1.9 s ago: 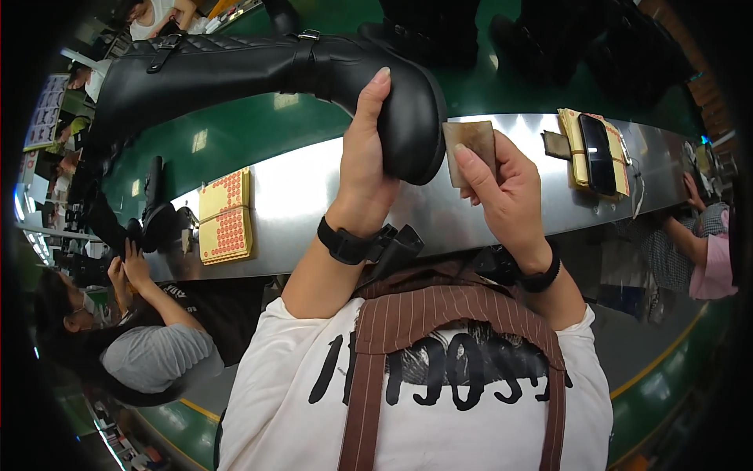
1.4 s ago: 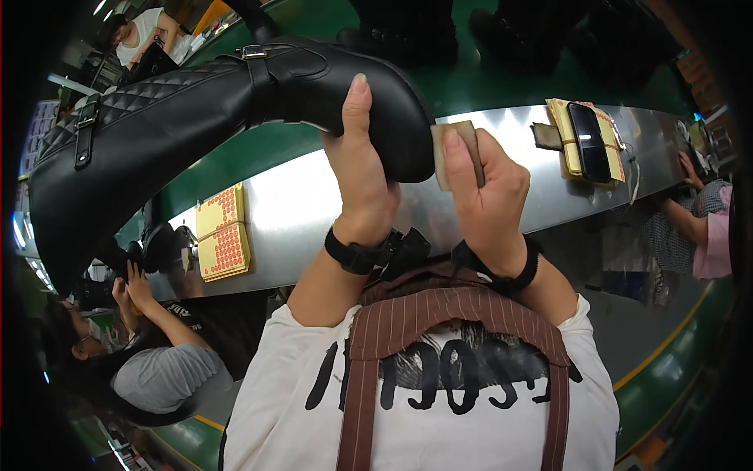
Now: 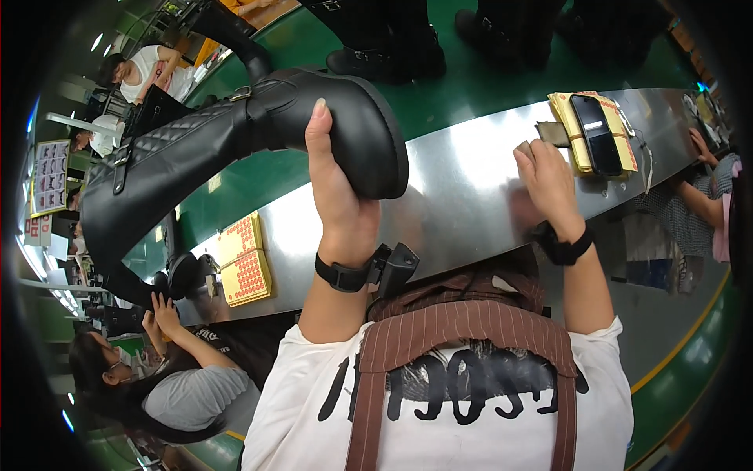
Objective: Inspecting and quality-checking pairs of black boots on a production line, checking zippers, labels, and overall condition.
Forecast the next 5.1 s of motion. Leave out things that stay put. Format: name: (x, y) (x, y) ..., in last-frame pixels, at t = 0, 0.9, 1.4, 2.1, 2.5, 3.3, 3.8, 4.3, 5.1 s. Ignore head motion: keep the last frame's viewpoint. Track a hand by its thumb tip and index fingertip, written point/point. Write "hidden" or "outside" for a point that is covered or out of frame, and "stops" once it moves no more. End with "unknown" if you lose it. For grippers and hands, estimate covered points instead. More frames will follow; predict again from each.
tall black quilted boot: (229, 132) (236, 99) (251, 29) (246, 44) stops
small tan rubbing pad: (524, 151) (543, 160) stops
tall black quilted boot: (359, 41) (359, 41) (359, 41) (359, 41) (359, 41) (359, 41) (359, 41) (336, 20) (322, 122)
tall black quilted boot: (412, 38) (412, 38) (412, 38) (412, 38) (412, 38) (412, 38) (412, 38) (391, 19) (437, 83)
left hand: (314, 110)/(337, 99) (299, 136)/(294, 142) (306, 65)/(286, 53) (340, 97)/(329, 87) (385, 220)/(378, 193) (337, 160)/(343, 162) (363, 2)/outside outside (326, 179)/(255, 87)
right hand: (515, 158)/(525, 159) (492, 218)/(492, 217) (493, 220)/(494, 219) (491, 222)/(494, 221) (513, 200)/(507, 184) (549, 147)/(548, 129) (466, 140)/(469, 140) (458, 146)/(458, 144) (446, 175)/(452, 120)

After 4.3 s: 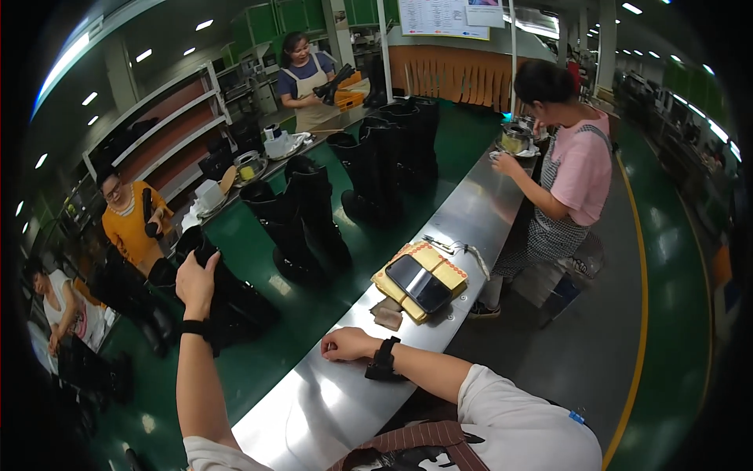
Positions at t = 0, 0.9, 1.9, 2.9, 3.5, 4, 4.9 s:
tall black quilted boot: (200, 312) (226, 400) (233, 448) (253, 467) (235, 410) (243, 396) (219, 406)
tall black quilted boot: (233, 294) (274, 346) (341, 323) stops
left hand: (217, 255)/(194, 251) (236, 429)/(181, 392) outside outside (309, 456)/(260, 433) (310, 440)/(293, 429) (219, 424)/(196, 399)
right hand: (327, 356)/(327, 354) (309, 396)/(295, 361) (362, 342)/(379, 307) (258, 407)/(258, 398) (319, 430)/(325, 419) (301, 427)/(317, 438) (261, 427)/(280, 442)

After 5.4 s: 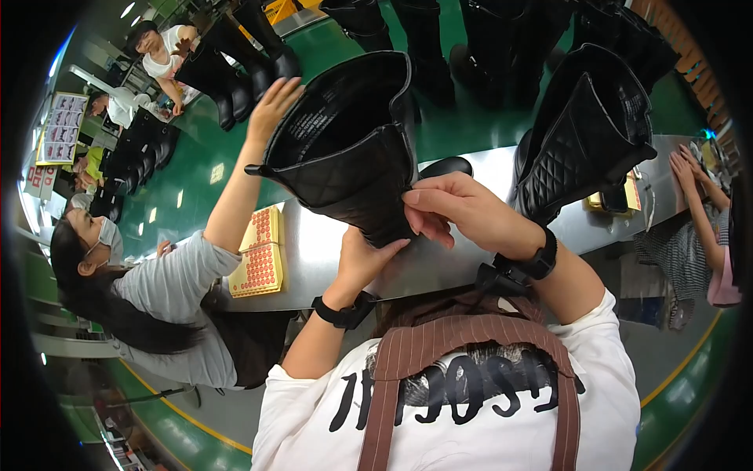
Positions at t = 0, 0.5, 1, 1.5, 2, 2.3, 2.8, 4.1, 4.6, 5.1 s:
tall black quilted boot: (353, 153) (363, 165) stops
tall black quilted boot: (582, 135) (582, 135) (597, 151) (597, 146) (608, 147) (607, 146) (592, 140) (588, 123) (590, 132) (586, 133)
small thread snips: hidden hidden hidden hidden hidden hidden hidden hidden (611, 199) (596, 192)
left hand: (406, 245)/(387, 209) (412, 250)/(390, 219) (485, 246)/(480, 236) (534, 214)/(526, 220) (567, 178)/(565, 202) (611, 123)/(608, 157) (514, 249)/(514, 249) (522, 149)/(530, 146) (554, 159)/(533, 137) (548, 157)/(535, 136)
right hand: (400, 193)/(413, 233) (557, 249)/(625, 219) (570, 213)/(571, 192) (552, 226)/(561, 193) (549, 225)/(555, 195) (549, 223)/(558, 182) (581, 188)/(573, 176) (660, 168)/(661, 167) (604, 212)/(617, 203) (591, 205)/(605, 201)

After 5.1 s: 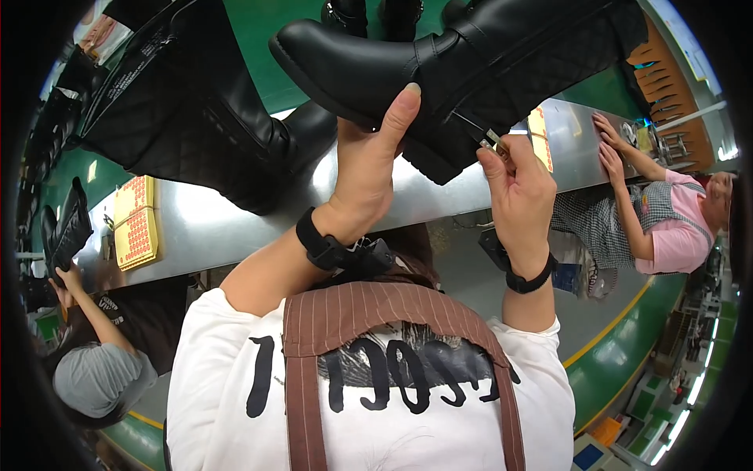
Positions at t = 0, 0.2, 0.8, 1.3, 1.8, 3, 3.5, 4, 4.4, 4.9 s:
tall black quilted boot: (194, 118) (194, 118) (194, 118) (194, 118) (194, 118) (184, 121) (181, 140) (200, 142) (215, 131) (292, 64)
tall black quilted boot: (476, 71) (472, 71) (473, 75) (491, 67) (477, 64) (464, 138) (435, 134) (435, 137) (449, 124) (395, 66)
small thread snips: (485, 138) (482, 138) (474, 134) (575, 139) hidden hidden hidden hidden hidden hidden
left hand: (408, 88)/(406, 70) (412, 92)/(401, 74) (412, 100)/(392, 79) (387, 100)/(382, 94) (379, 97)/(399, 100) (276, 178)/(272, 149) (246, 162)/(278, 149) (244, 168)/(281, 149) (217, 162)/(270, 139) (306, 187)/(282, 154)
right hand: (477, 151)/(499, 150) (476, 153)/(499, 154) (467, 150)/(492, 154) (568, 146)/(575, 156) (541, 132)/(554, 106) (414, 187)/(420, 159) (431, 166)/(400, 148) (423, 176)/(392, 147) (466, 176)/(422, 154) (339, 189)/(369, 140)

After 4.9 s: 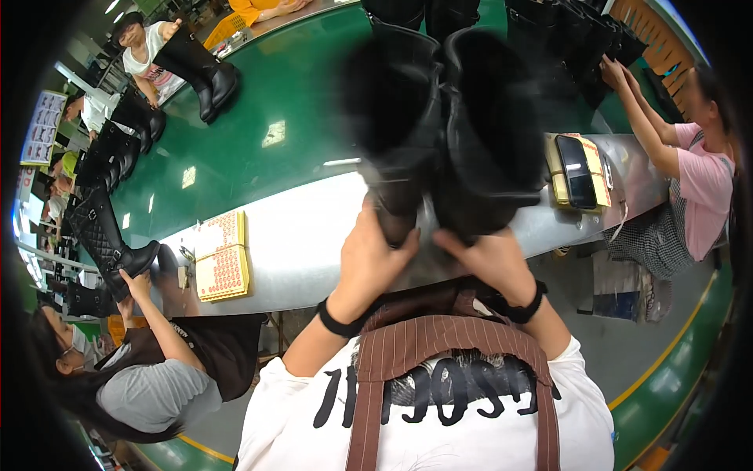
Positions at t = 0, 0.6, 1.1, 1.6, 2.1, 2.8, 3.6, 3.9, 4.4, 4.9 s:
tall black quilted boot: (394, 124) (370, 145) (375, 137) (380, 136) (373, 137) (382, 133) (393, 135) (381, 159) (457, 261) (471, 265)
tall black quilted boot: (488, 130) (482, 141) (496, 138) (510, 137) (496, 142) (509, 147) (514, 138) (520, 148) (532, 234) (541, 235)
left hand: (412, 235)/(386, 205) (266, 139)/(264, 99) (317, 120)/(293, 66) (323, 120)/(301, 69) (315, 120)/(294, 77) (322, 119)/(303, 72) (320, 116)/(311, 74) (347, 153)/(338, 131) (401, 171)/(384, 138) (396, 168)/(407, 133)
right hand: (445, 238)/(466, 194) (575, 102)/(564, 71) (547, 82)/(523, 36) (549, 91)/(536, 35) (547, 91)/(537, 34) (550, 105)/(544, 40) (539, 94)/(530, 41) (503, 163)/(497, 145) (493, 177)/(489, 150) (520, 161)/(508, 132)

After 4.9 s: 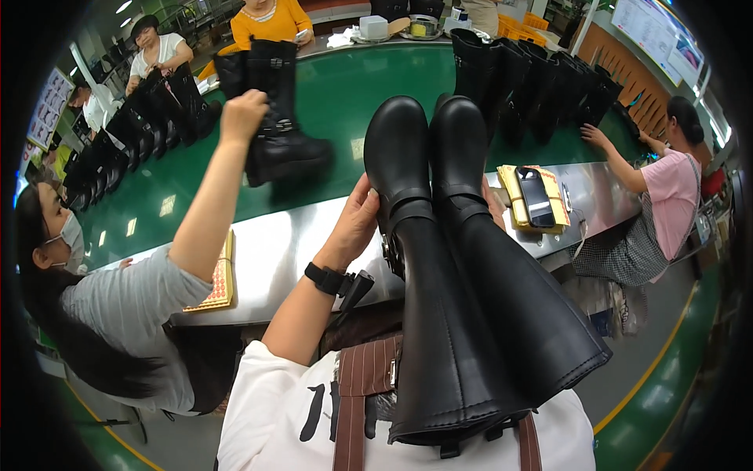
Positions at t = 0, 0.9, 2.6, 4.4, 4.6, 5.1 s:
tall black quilted boot: (435, 277) (361, 112) (447, 174) (286, 107) (280, 70) (289, 64)
tall black quilted boot: (500, 253) (447, 113) (498, 216) (243, 110) (253, 66) (266, 71)
left hand: (371, 189)/(381, 164) (338, 193)/(366, 184) (362, 206)/(386, 204) (299, 142)/(289, 145) (289, 81)/(272, 84) (318, 119)/(306, 102)
right hand: (476, 187)/(468, 165) (476, 196)/(448, 186) (457, 235)/(445, 192) (423, 200)/(423, 179) (432, 201)/(433, 187) (426, 208)/(424, 202)

